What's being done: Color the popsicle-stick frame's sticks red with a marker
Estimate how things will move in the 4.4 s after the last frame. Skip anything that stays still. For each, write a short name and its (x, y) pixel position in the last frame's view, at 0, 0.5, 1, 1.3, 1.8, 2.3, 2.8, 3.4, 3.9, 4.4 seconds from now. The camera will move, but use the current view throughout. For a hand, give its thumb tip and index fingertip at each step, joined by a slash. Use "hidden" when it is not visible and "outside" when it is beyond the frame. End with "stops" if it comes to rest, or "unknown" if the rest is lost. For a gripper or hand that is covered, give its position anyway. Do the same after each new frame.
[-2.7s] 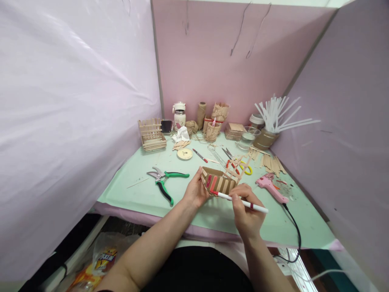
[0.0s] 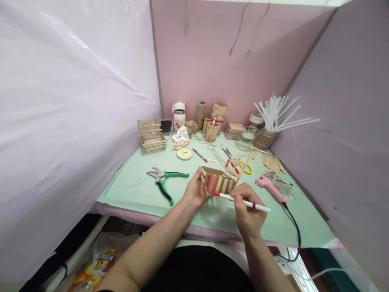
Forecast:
right hand: (236, 193)/(234, 202) (235, 193)/(233, 202) (236, 192)/(234, 201) (235, 192)/(234, 201) (236, 191)/(234, 200) (239, 189)/(235, 196) (237, 189)/(233, 195) (239, 188)/(234, 189) stops

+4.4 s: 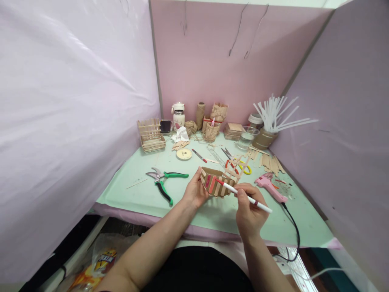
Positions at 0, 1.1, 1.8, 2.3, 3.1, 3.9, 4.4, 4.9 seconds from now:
right hand: (240, 189)/(235, 192) (240, 189)/(235, 193) (240, 188)/(235, 190) (238, 188)/(234, 190) (237, 189)/(233, 194) (235, 190)/(232, 197) (237, 188)/(233, 193) (234, 191)/(232, 200)

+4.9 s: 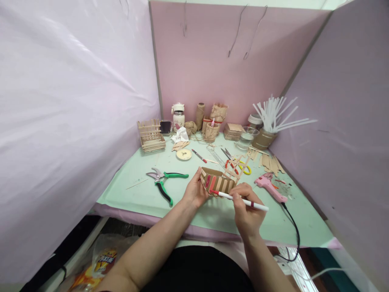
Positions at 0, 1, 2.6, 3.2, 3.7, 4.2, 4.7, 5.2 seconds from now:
white marker with red tip: (240, 200) (240, 201) (240, 200) (244, 195) (243, 196) (266, 197) (252, 189) (241, 186)
right hand: (234, 191)/(232, 200) (235, 191)/(232, 199) (234, 191)/(232, 198) (238, 188)/(234, 190) (238, 189)/(234, 193) (265, 199)/(261, 191) (240, 180)/(245, 180) (230, 178)/(236, 179)

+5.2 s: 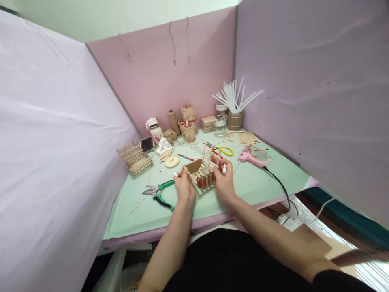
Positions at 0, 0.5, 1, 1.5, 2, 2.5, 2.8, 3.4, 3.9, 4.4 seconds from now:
white marker with red tip: (224, 169) (227, 172) (238, 170) (248, 177) (237, 182) (233, 183) (235, 179) (243, 179) (234, 176) (239, 173)
small white marker cap: (176, 174) (172, 173) (177, 175) (182, 179) (181, 183) (184, 192) (185, 191) (180, 187) (184, 188) hidden
left hand: (185, 166)/(181, 172) (172, 171)/(176, 171) (169, 172)/(176, 176) (183, 178)/(184, 176) (181, 182)/(188, 188) (186, 188)/(179, 196) (190, 182)/(185, 185) (189, 180)/(184, 179) (192, 182)/(190, 179) (199, 195)/(199, 176)
right hand: (213, 166)/(219, 165) (214, 169)/(221, 166) (225, 165)/(233, 164) (247, 181)/(238, 170) (229, 180)/(226, 176) (225, 180)/(223, 178) (228, 177)/(225, 177) (236, 176)/(233, 176) (232, 172)/(228, 181) (237, 170)/(232, 177)

